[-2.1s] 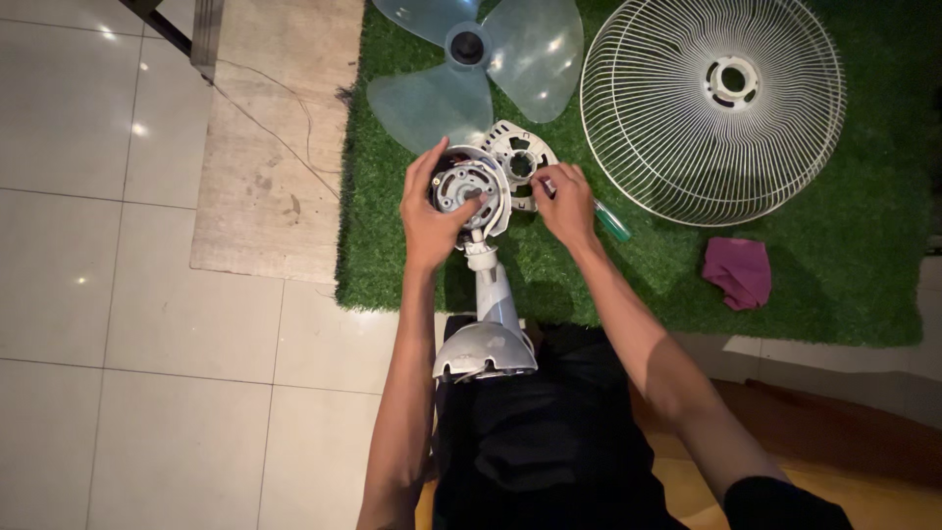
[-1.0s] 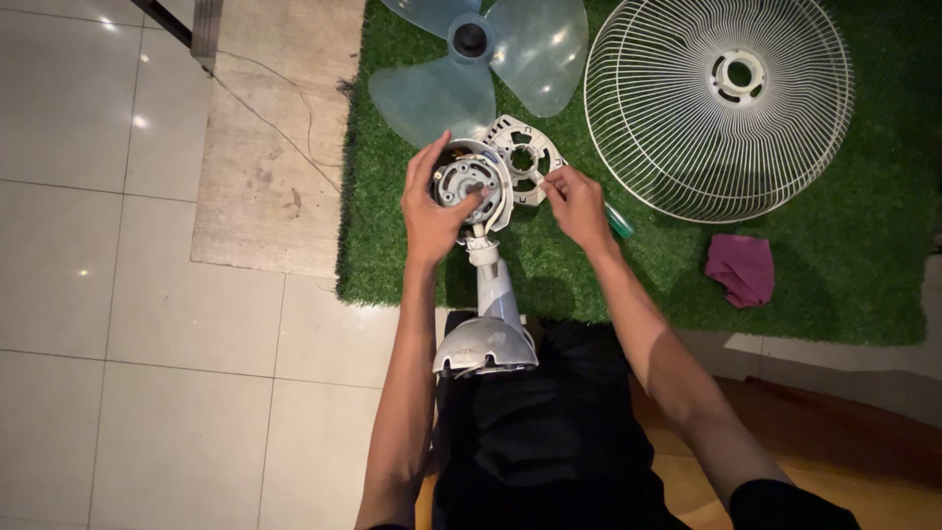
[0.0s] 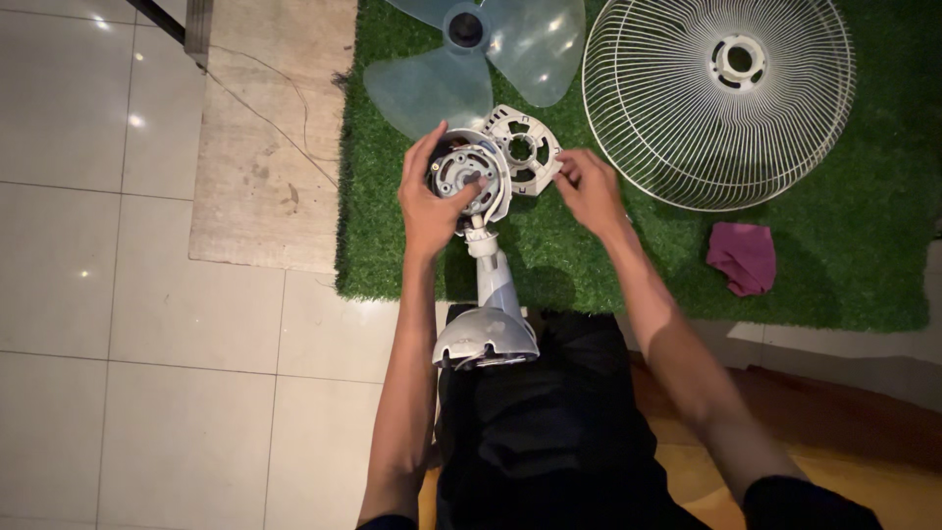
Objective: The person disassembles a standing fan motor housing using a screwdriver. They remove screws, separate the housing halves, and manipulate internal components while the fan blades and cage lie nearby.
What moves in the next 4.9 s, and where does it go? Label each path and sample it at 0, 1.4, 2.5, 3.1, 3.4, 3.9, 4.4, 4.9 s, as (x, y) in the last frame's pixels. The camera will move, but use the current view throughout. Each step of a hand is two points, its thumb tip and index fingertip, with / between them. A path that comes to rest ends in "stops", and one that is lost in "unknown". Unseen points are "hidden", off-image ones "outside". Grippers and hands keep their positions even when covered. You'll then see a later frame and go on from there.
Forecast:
white slotted motor cover plate: (521, 150) (515, 99) (443, 163) (438, 163) (440, 165) (447, 162) stops
left hand: (480, 186)/(445, 125) (457, 169)/(367, 110) (462, 175)/(403, 108) (396, 189)/(396, 144) (413, 189)/(401, 155) (422, 192)/(408, 165) stops
right hand: (557, 179)/(559, 158) (522, 134)/(535, 75) (459, 162)/(449, 146) (462, 157)/(454, 146) (460, 161)/(453, 148) (459, 162)/(452, 151) stops

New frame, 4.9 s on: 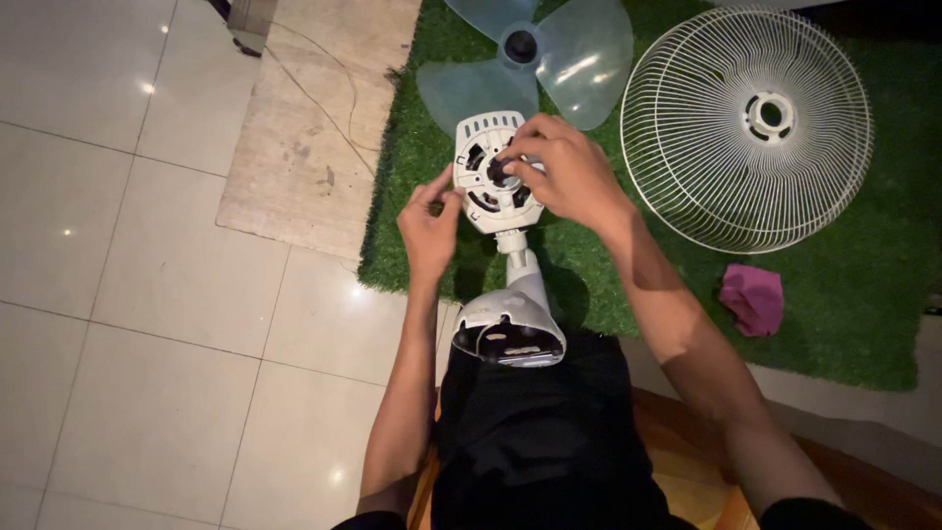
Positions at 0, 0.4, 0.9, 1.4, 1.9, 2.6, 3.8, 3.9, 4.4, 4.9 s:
white fan body with motor, neck and base: (511, 241) (512, 242) (514, 245) (519, 247) (517, 249) (521, 246) (526, 247) (525, 249) (535, 249) (522, 237)
white slotted motor cover plate: (497, 171) (498, 171) (499, 170) (508, 170) (504, 170) (509, 170) (508, 172) (510, 177) (513, 191) (495, 179)
left hand: (459, 191)/(449, 163) (464, 195)/(454, 168) (520, 217)/(486, 139) (528, 220)/(491, 139) (529, 220)/(489, 137) (533, 217)/(495, 134) (542, 214)/(487, 129) (543, 213)/(490, 129) (542, 208)/(495, 139) (529, 193)/(483, 134)
right hand: (511, 171)/(506, 160) (511, 171)/(504, 160) (511, 169)/(506, 158) (545, 156)/(552, 118) (546, 202)/(543, 170) (550, 203)/(544, 172) (552, 191)/(541, 164) (556, 188)/(542, 167) (545, 183)/(540, 166) (526, 177)/(527, 160)

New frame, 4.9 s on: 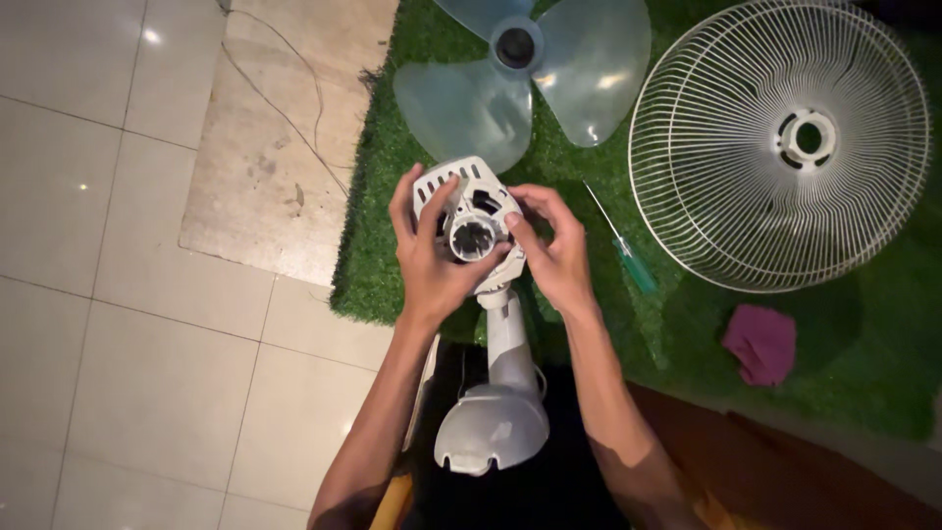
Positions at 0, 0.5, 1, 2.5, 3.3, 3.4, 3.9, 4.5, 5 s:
white fan body with motor, neck and base: (496, 297) (487, 283) (431, 284) (476, 271) (484, 264) (480, 265) (455, 269) (461, 273) (468, 286)
white slotted motor cover plate: (469, 225) (447, 219) (374, 219) (445, 194) (447, 188) (445, 188) (412, 193) (422, 194) (440, 212)
left hand: (508, 247)/(452, 179) (488, 240)/(428, 186) (388, 225)/(353, 186) (469, 200)/(425, 155) (473, 191)/(436, 152) (470, 193)/(431, 151) (456, 233)/(391, 152) (472, 246)/(355, 154) (484, 269)/(363, 172)
right hand: (509, 217)/(511, 193) (487, 211)/(491, 178) (427, 217)/(414, 179) (489, 162)/(476, 151) (506, 204)/(482, 149) (501, 204)/(481, 150) (467, 211)/(447, 152) (477, 214)/(456, 151) (454, 173)/(455, 142)

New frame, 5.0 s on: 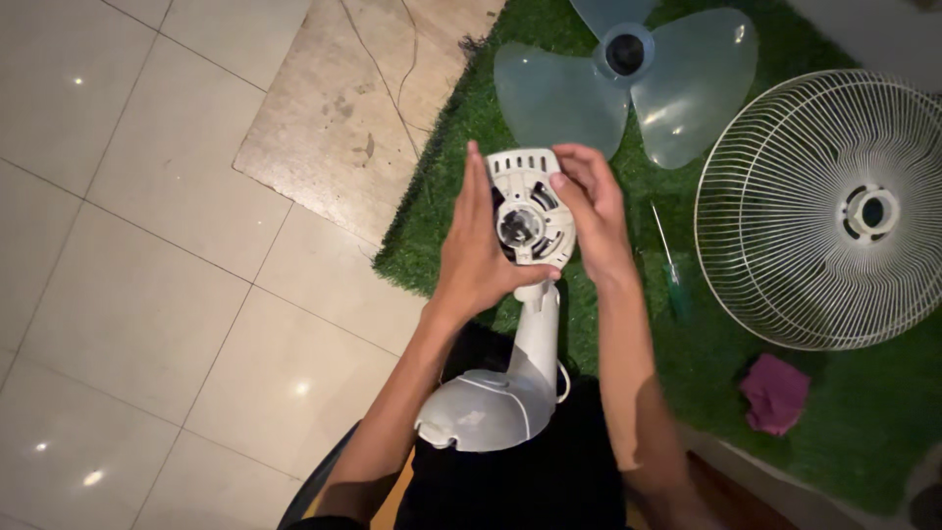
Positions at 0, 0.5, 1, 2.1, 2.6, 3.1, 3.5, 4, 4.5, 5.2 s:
white slotted motor cover plate: (527, 213) (558, 217) (561, 216) (561, 198) (561, 197) (561, 204) (560, 207) (560, 208) (570, 227) (580, 234)
left hand: (554, 279)/(471, 154) (521, 211)/(515, 140) (519, 206)/(510, 145) (522, 228)/(511, 166) (513, 228)/(511, 166) (516, 234)/(527, 182) (533, 276)/(501, 217) (553, 293)/(541, 249) (553, 307)/(503, 230) (549, 308)/(537, 246)
right hand: (553, 180)/(556, 151) (582, 173)/(581, 147) (584, 168)/(580, 145) (584, 149)/(576, 135) (586, 147)/(576, 138) (586, 155)/(577, 147) (592, 163)/(582, 149) (599, 170)/(590, 153) (613, 191)/(605, 173) (619, 203)/(615, 187)

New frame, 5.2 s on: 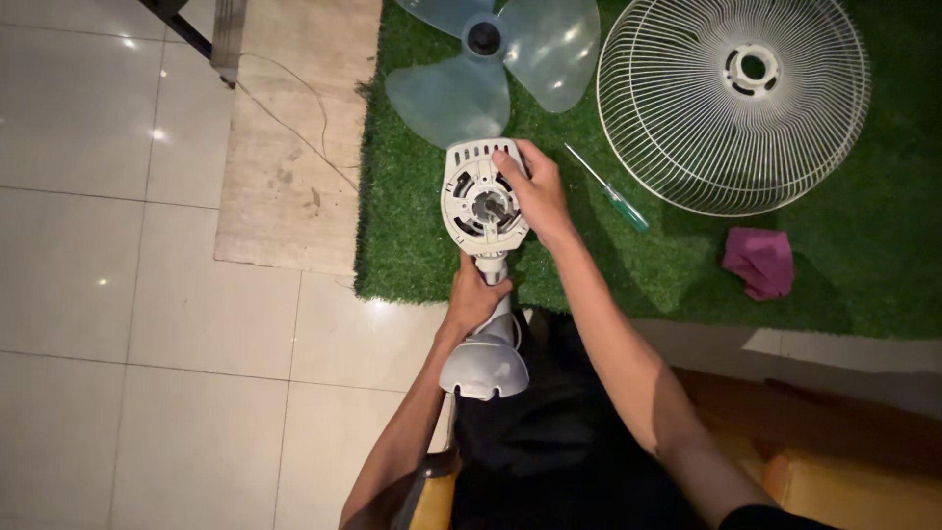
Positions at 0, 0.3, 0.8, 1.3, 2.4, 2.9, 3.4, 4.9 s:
white fan body with motor, neck and base: (492, 266) (492, 266) (486, 264) (472, 263) (455, 255) (433, 273) (434, 286) (453, 274)
white slotted motor cover plate: (486, 199) (486, 199) (487, 197) (469, 198) (454, 194) (462, 210) (480, 226) (504, 220)
left hand: (508, 281)/(475, 235) (510, 280)/(475, 233) (504, 271)/(495, 256) (381, 255)/(367, 211) (481, 241)/(426, 213) (465, 250)/(377, 220) (472, 283)/(372, 231) (481, 276)/(397, 212)
right hand: (498, 158)/(495, 151) (496, 158)/(494, 148) (508, 160)/(492, 149) (495, 163)/(483, 147) (478, 161)/(472, 147) (492, 199)/(492, 169) (526, 221)/(509, 187) (555, 212)/(519, 198)

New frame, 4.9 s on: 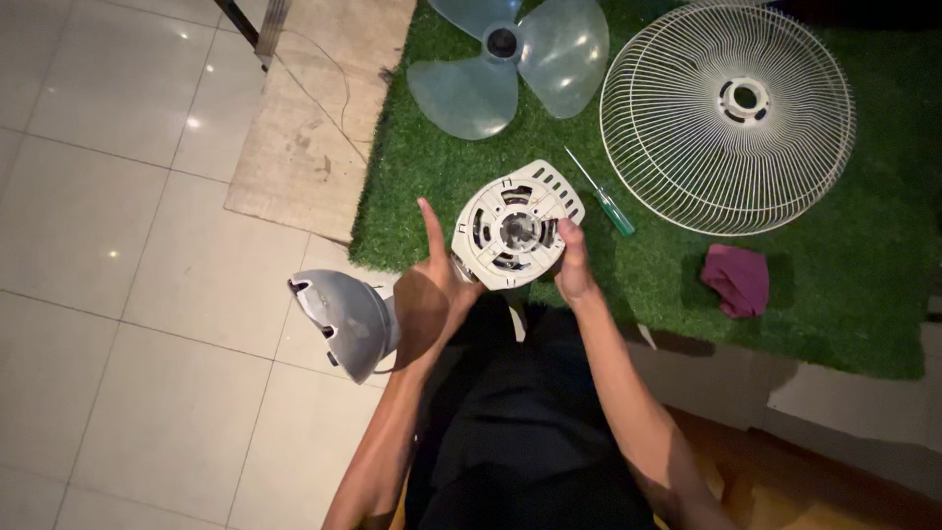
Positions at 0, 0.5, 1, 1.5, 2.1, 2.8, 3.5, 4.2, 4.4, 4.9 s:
small metal screw: hidden hidden hidden hidden hidden (591, 200) (606, 190) (579, 178) stops
right hand: (566, 221)/(532, 206) (564, 223)/(534, 209) (566, 223)/(535, 207) (592, 221)/(557, 203) (584, 206)/(587, 191) (587, 195)/(588, 190) (593, 188)/(595, 184) (582, 178)/(587, 176) stops

